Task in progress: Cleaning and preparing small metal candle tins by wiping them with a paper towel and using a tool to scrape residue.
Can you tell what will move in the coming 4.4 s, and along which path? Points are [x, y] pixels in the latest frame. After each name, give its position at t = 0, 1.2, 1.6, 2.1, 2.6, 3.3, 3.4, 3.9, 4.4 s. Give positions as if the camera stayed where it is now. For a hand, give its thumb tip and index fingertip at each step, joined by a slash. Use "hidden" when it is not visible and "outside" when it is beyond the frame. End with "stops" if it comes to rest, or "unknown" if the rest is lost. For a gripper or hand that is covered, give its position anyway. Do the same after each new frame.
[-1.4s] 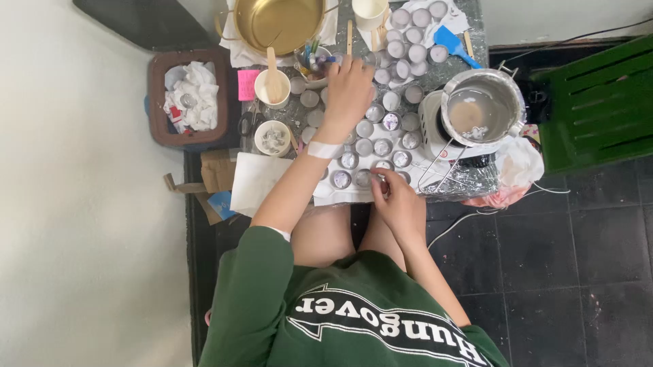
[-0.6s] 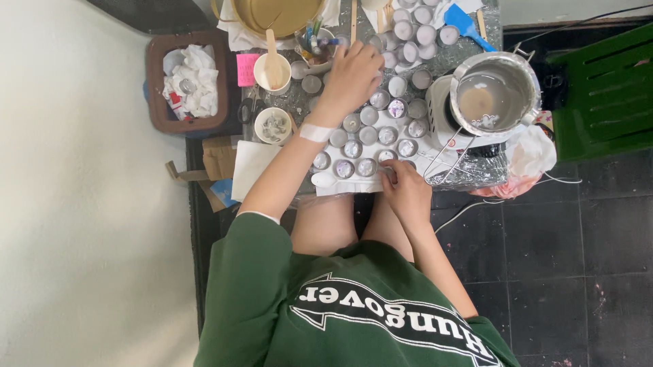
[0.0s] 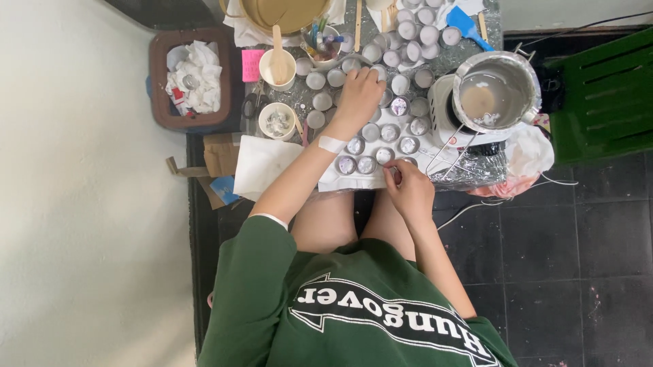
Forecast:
small metal candle tin: hidden hidden [376, 91] [367, 131] [368, 124] [369, 105] stops
left hand: [376, 91]/[378, 89] [318, 125]/[315, 121] [313, 135]/[308, 134] [311, 140]/[307, 138] [314, 142]/[309, 140] [358, 127]/[356, 125] [367, 122]/[366, 120] [364, 126]/[369, 116] [325, 159]/[325, 147]
right hand: [386, 170]/[388, 166] [362, 122]/[374, 104] [374, 100]/[384, 81] [368, 140]/[374, 117] [366, 133]/[372, 113] [379, 124]/[387, 102] [383, 137]/[393, 121] [398, 134]/[404, 116] [388, 120]/[390, 120]

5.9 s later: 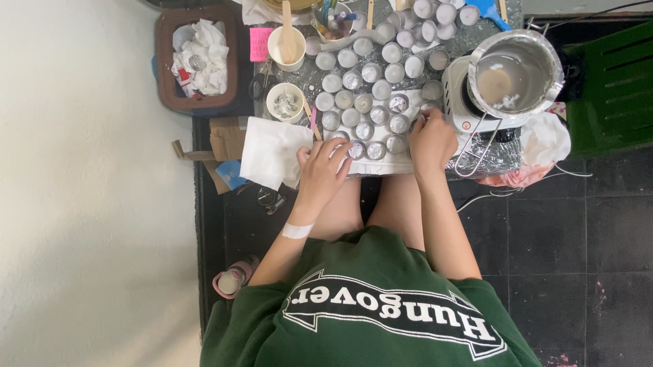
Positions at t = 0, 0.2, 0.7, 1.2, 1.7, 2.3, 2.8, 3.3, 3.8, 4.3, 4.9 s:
large white paper towel: hidden hidden hidden hidden hidden hidden hidden hidden hidden [553, 116] [554, 102]
small metal candle tin: hidden hidden [399, 100] [409, 89] [405, 77] stops
folded white paper napkin: [274, 152] [274, 152] [274, 152] [274, 152] [274, 152] [281, 149] [278, 150] [278, 138] stops
thin metal scraping tool: [424, 116] [426, 119] hidden hidden hidden [418, 109] [416, 111] [338, 153] hidden hidden hidden
left hand: [350, 160]/[350, 146] [335, 155]/[334, 141] [338, 162]/[336, 148] [338, 164]/[335, 151] [327, 159]/[325, 148] [279, 145]/[276, 134] [295, 151]/[292, 141] [329, 152]/[331, 140] [320, 99]/[322, 102] [548, 196]/[552, 191] [548, 126]/[544, 121]
right hand: [421, 118]/[427, 114] [421, 118]/[426, 115] [413, 95]/[413, 92] [412, 103]/[409, 91] [418, 111]/[422, 108] [419, 108]/[419, 103] [410, 107]/[411, 102] [335, 158]/[342, 123] [395, 186]/[392, 167] [561, 126]/[566, 120] [555, 127]/[557, 125]

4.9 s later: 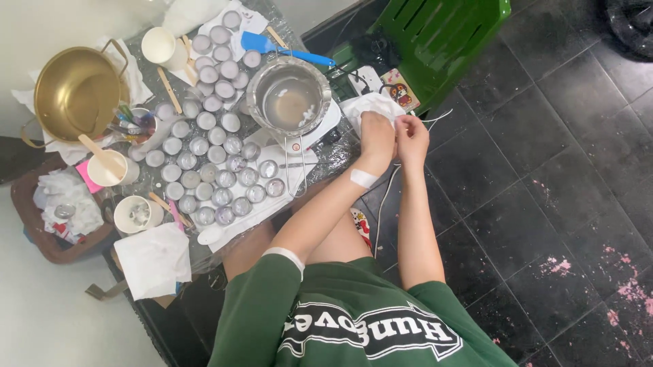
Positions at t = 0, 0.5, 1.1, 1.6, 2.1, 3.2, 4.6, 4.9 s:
large white paper towel: [375, 108] [415, 121] [404, 183] [401, 213] [382, 225] [301, 274] [240, 303] [243, 299]
small metal candle tin: [274, 188] [274, 188] [274, 188] [274, 188] [274, 188] [270, 202] [246, 277] [247, 271]
left hand: [385, 129]/[381, 124] [385, 128]/[380, 120] [365, 184]/[356, 176] [306, 270]/[307, 262] [273, 226]/[249, 207] [263, 224]/[244, 211] [243, 305]/[223, 276] [245, 302]/[234, 271]
right hand: [395, 122]/[396, 119] [452, 103]/[450, 103] [460, 171]/[445, 146] [417, 203]/[430, 187] [423, 202]/[420, 193] [313, 258]/[326, 245] [249, 273]/[249, 258] [261, 260]/[262, 256]

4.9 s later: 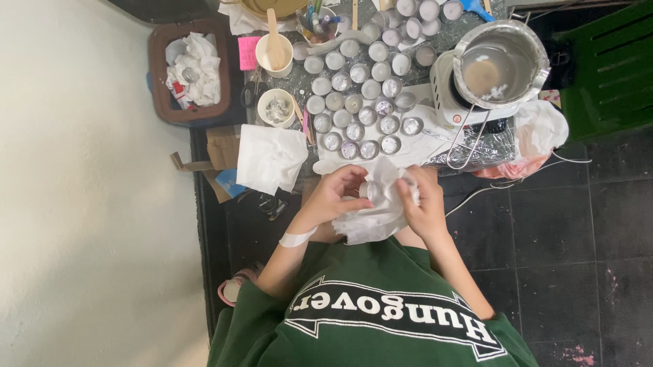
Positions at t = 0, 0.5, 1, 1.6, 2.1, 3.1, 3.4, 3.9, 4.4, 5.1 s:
large white paper towel: [380, 204] [376, 218] [353, 230] [373, 223] [368, 221] [374, 226] [372, 236] stops
small metal candle tin: [366, 191] [368, 192] [374, 189] [382, 185] [376, 182] [386, 186] [383, 195] [379, 195] [384, 189] [376, 179]
left hand: [371, 210]/[370, 180] [367, 189]/[376, 185] [373, 193]/[369, 197] [379, 193]/[377, 174] [372, 179]/[371, 172] [382, 198]/[382, 189] [383, 207]/[371, 202] [376, 186]/[376, 200] [382, 198]/[384, 183] [380, 183]/[371, 199]
right hand: [399, 181]/[399, 179] [387, 195]/[388, 178] [377, 198]/[382, 192] [387, 184]/[391, 174] [386, 179]/[390, 169] [393, 187]/[393, 178] [387, 198]/[385, 184] [387, 193]/[388, 183] [392, 188]/[396, 179] [387, 197]/[390, 191]

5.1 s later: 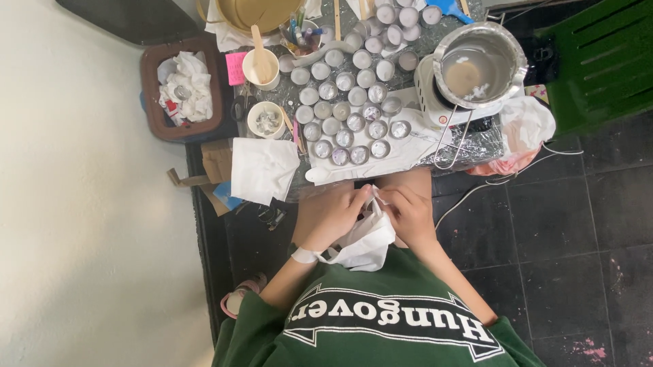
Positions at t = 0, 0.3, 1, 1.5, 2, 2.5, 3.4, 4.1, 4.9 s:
large white paper towel: [365, 240] [372, 241] [392, 201] [392, 206] [442, 188] [448, 193] [418, 193] [389, 229] [402, 201]
small metal candle tin: [368, 185] [365, 181] [417, 148] [410, 146] stops
small metal candle tin: [380, 149] [380, 149] [380, 149] [380, 149] [380, 149] [380, 149] [387, 170] [396, 211] [390, 200]
left hand: [371, 189]/[364, 205] [357, 179]/[361, 187] [380, 186]/[388, 182] [394, 211]/[394, 191] [422, 202]/[424, 187] [429, 206]/[430, 189] [396, 184]/[386, 156] [393, 225]/[401, 197] [393, 213]/[389, 190]
right hand: [379, 202]/[382, 196] [399, 198]/[400, 196] [420, 163]/[420, 156] [415, 164]/[425, 154] [507, 156]/[485, 166] [528, 172]/[495, 178] [443, 200]/[445, 190] [399, 212]/[397, 200] [421, 192]/[427, 188]

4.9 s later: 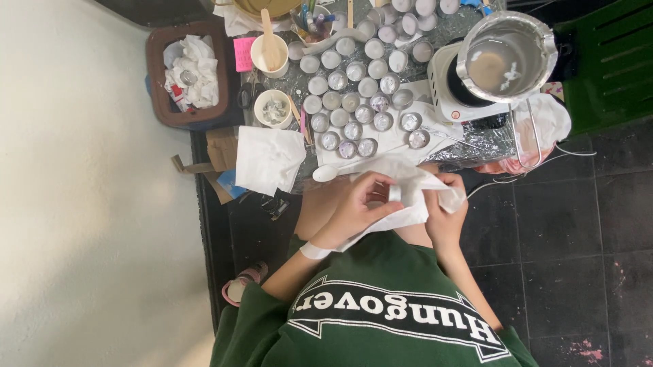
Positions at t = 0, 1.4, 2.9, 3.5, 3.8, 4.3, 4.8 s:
large white paper towel: [406, 196] [406, 199] [418, 184] [400, 165] [398, 181] [401, 157] [401, 160]
small metal candle tin: [395, 194] [393, 206] hidden [390, 139] [390, 139] hidden hidden
small metal candle tin: [410, 121] [410, 121] [409, 140] [406, 166] [405, 180] [391, 182] [383, 179]
left hand: [398, 208]/[394, 184] [390, 221]/[384, 205] [400, 139]/[393, 132] [402, 175]/[399, 164] [406, 188]/[403, 162] [401, 197]/[389, 166] [396, 191]/[393, 161]
right hand: [426, 186]/[433, 182] [416, 207]/[420, 195] [439, 185]/[446, 176] [415, 174]/[427, 174] [417, 175]/[425, 178] [421, 196]/[422, 164] [416, 188]/[428, 166]

